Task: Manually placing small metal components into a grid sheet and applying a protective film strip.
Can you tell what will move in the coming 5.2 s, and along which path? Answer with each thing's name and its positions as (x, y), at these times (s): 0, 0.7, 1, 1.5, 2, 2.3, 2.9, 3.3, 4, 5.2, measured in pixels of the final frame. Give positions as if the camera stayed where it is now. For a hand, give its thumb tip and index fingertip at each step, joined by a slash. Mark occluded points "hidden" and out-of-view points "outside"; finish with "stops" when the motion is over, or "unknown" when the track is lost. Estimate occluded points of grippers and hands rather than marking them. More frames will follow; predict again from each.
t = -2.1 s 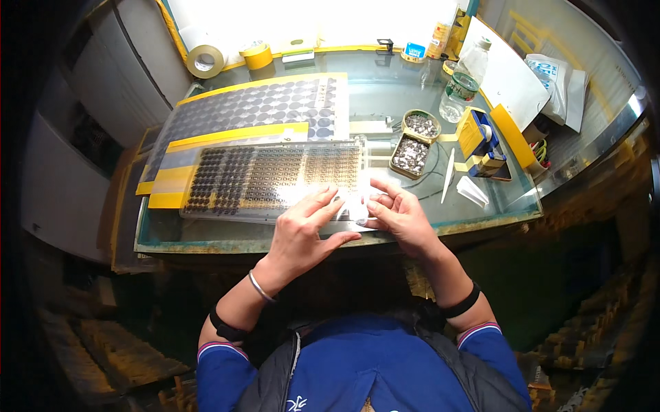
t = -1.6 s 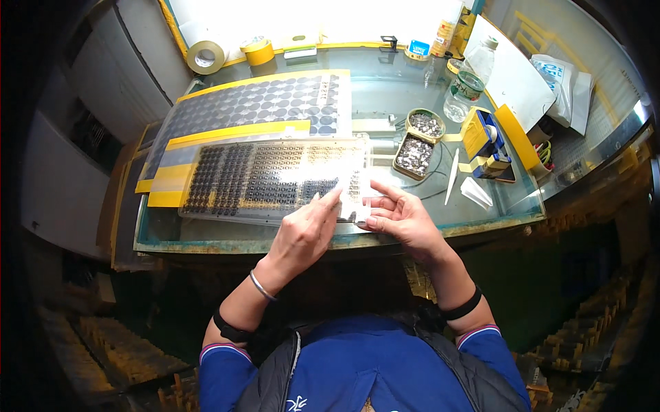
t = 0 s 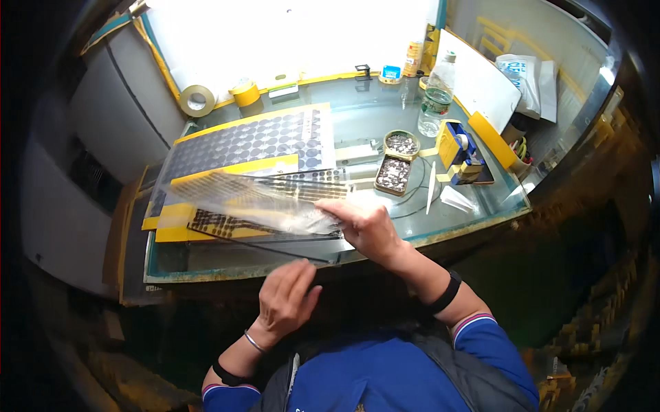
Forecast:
clear printed film sheet: (263, 204) (283, 219) (277, 228) stops
white craft knife: (431, 186) (431, 186) (431, 190) (424, 207) (385, 254) (407, 258) (396, 267) (394, 270) (390, 274) (380, 253)
left hand: (315, 287)/(312, 267) (332, 274)/(328, 253) (333, 273)/(325, 246) (337, 277)/(337, 255) (318, 257)/(320, 247) (336, 272)/(335, 253) (343, 271)/(341, 245) unknown
right hand: (340, 216)/(322, 203) (386, 198)/(391, 189) (426, 181)/(432, 174) (428, 204)/(415, 191) (367, 255)/(362, 244) (376, 251)/(370, 233) (371, 260)/(371, 254) unknown

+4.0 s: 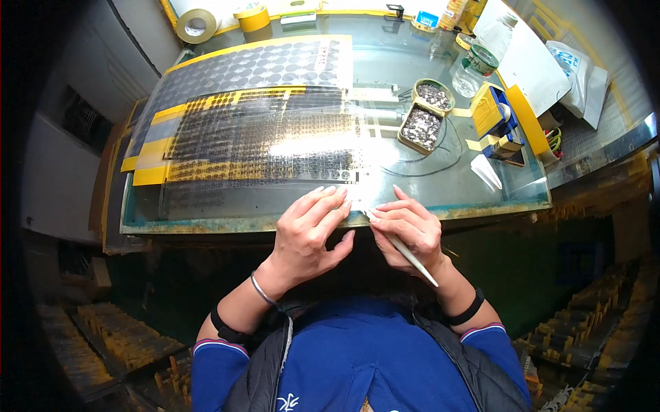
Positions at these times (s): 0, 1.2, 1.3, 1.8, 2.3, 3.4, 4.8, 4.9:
clear printed film sheet: (272, 170) (272, 169) (272, 169) (271, 172) (265, 171) (286, 159) stops
white craft knife: (402, 248) (394, 221) (394, 221) (396, 219) (380, 216) (459, 231) (449, 188) (453, 186)
left hand: (347, 232)/(348, 204) (353, 198)/(351, 193) (351, 197)/(351, 192) (346, 200)/(348, 191) (349, 218)/(352, 203) (359, 203)/(352, 198) (415, 119)/(413, 109) (412, 120)/(412, 110)
right hand: (376, 227)/(374, 222) (372, 199)/(372, 190) (371, 201)/(371, 191) (372, 201)/(373, 192) (366, 205)/(366, 199) (435, 199)/(450, 204) (430, 159)/(432, 151) (435, 158)/(435, 151)

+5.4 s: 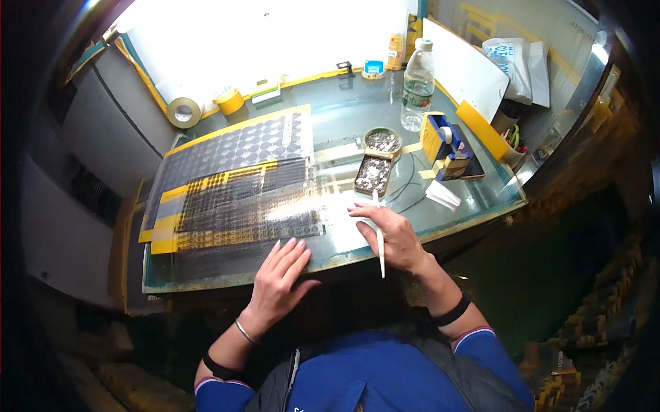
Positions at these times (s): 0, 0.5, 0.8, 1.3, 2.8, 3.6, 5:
white craft knife: (379, 233) (379, 261) (398, 270) (387, 273) (373, 254) (364, 255) (369, 248)
left hand: (314, 278)/(309, 251) (302, 239)/(306, 224) (328, 270)/(324, 246) (335, 275)/(332, 251) (338, 243)/(335, 241) (337, 261)/(337, 250) (339, 243)/(338, 236)
right hand: (361, 222)/(359, 210) (352, 255)/(346, 238) (371, 259)/(364, 252) (362, 265)/(357, 259) (351, 244)/(350, 237) (349, 250)/(350, 246) (354, 238)/(363, 236)

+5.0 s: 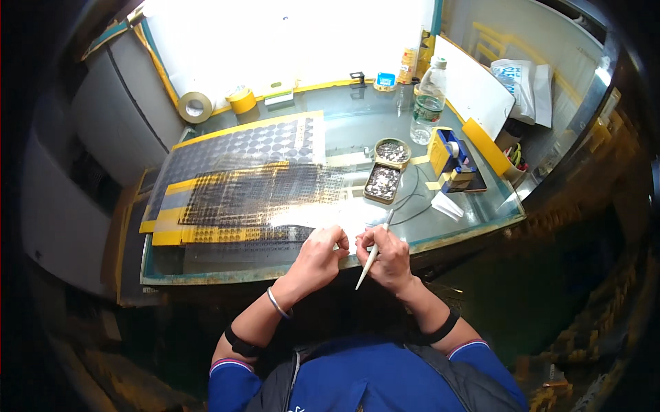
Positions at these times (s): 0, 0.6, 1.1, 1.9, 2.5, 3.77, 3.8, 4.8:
clear printed film sheet: (273, 213) (273, 213) (273, 213) (273, 213) (273, 213) (267, 223) (269, 224) (310, 207)
white craft knife: (373, 253) (463, 261) (489, 264) (509, 249) (427, 263) (375, 235) (369, 230) (408, 272)
left hand: (344, 248)/(344, 240) (379, 172)/(377, 165) (377, 175)/(378, 171) (350, 269)/(368, 254) (363, 307)/(386, 296) (299, 272)/(304, 267) (301, 278)/(307, 274) (272, 281)/(288, 263)
right hand: (360, 243)/(368, 241) (448, 241)/(456, 245) (481, 244)/(485, 250) (511, 237)/(514, 236) (386, 265)/(394, 254) (356, 220)/(360, 224) (350, 218)/(355, 222) (379, 257)/(374, 239)

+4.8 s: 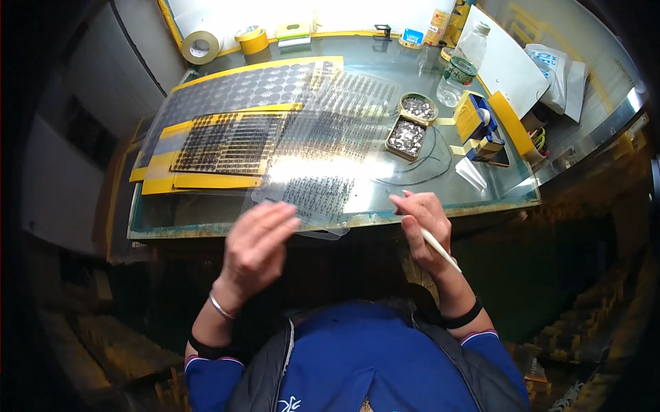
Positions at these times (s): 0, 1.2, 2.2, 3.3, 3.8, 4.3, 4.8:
clear printed film sheet: (328, 152) (325, 136) stops
white craft knife: (430, 239) (398, 252) (393, 223) (389, 218) (388, 217) (389, 218) (414, 220)
left hand: (273, 235)/(295, 215) (355, 234)/(352, 208) (356, 208)/(355, 201) (347, 208)/(350, 203) (354, 210)/(362, 199) (356, 180)/(354, 181) (358, 201)/(355, 185)
right hand: (400, 218)/(396, 197) (376, 233)/(374, 225) (373, 197)/(373, 190) (379, 210)/(376, 196) (370, 211)/(375, 196) (365, 207)/(376, 192) (369, 208)/(382, 190)

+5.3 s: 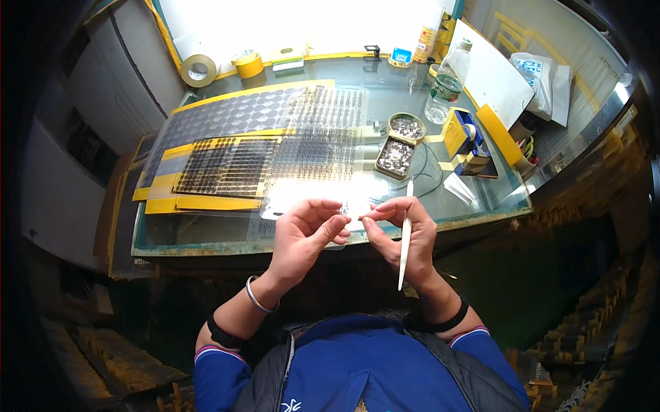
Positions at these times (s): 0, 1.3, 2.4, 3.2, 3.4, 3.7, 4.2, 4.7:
white craft knife: (406, 233) (405, 245) (427, 228) (497, 248) (522, 261) (518, 254) (429, 263) (391, 262)
left hand: (345, 223)/(346, 213) (356, 229)/(359, 217) (348, 219)/(360, 221) (365, 244)/(351, 266) (368, 284)/(356, 294) (259, 291)/(259, 288) (240, 295)/(242, 289) (331, 263)/(335, 238)
right hand: (363, 224)/(375, 209) (362, 229)/(376, 220) (388, 215)/(404, 209) (487, 222)/(495, 229) (521, 237)/(525, 243) (518, 231)/(520, 232) (404, 248)/(397, 232) (368, 257)/(362, 249)

